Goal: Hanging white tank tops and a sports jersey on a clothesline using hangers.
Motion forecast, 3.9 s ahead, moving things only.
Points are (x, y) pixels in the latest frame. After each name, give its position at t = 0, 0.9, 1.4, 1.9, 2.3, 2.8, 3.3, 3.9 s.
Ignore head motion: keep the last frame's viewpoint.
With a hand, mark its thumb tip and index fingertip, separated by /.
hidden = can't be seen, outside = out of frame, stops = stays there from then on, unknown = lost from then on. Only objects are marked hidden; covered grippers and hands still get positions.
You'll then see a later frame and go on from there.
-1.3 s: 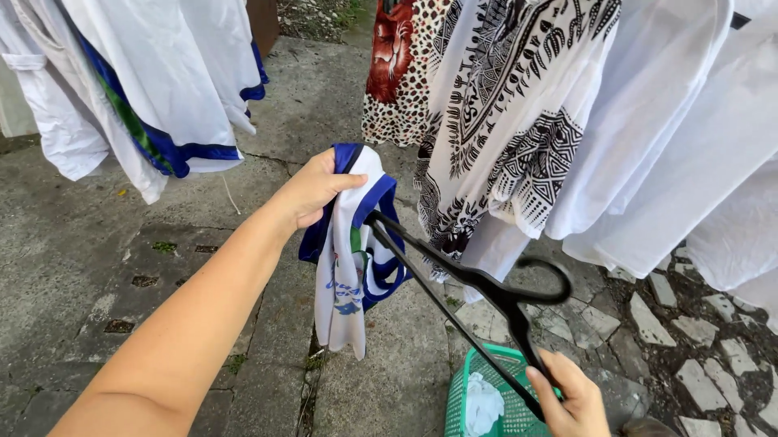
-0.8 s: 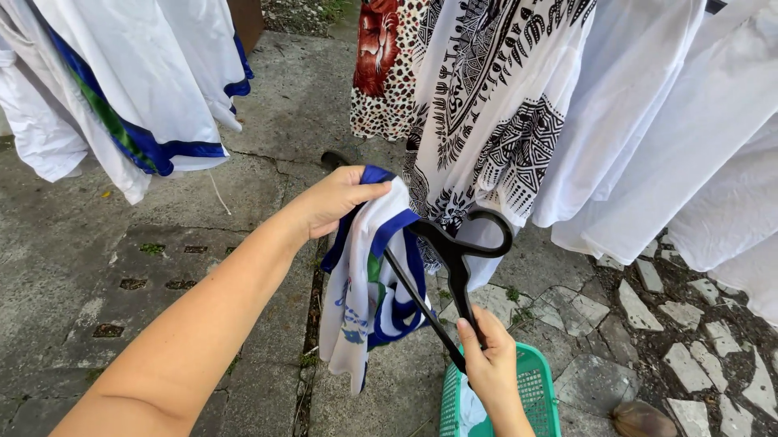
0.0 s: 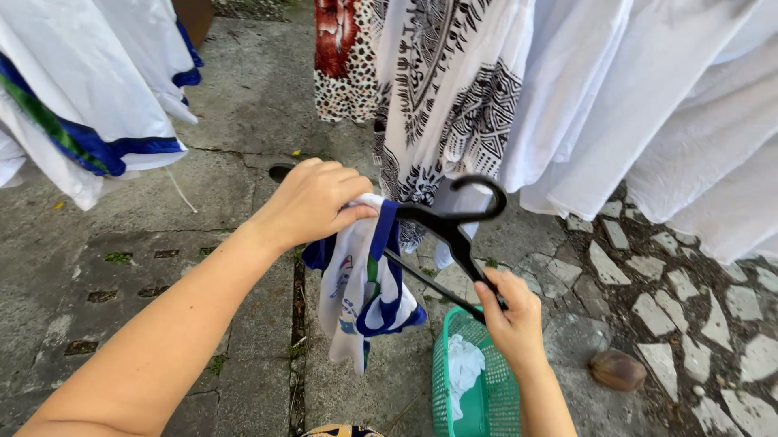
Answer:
white and blue sports jersey: (359, 277) (458, 308) outside outside outside outside outside outside
black plastic hanger: (444, 228) (617, 271) outside outside outside outside outside outside
left hand: (376, 214)/(362, 201) (530, 244)/(509, 223) (772, 381)/(736, 344) outside outside outside outside outside
right hand: (482, 284)/(480, 272) (547, 345)/(542, 319) outside outside outside outside outside outside

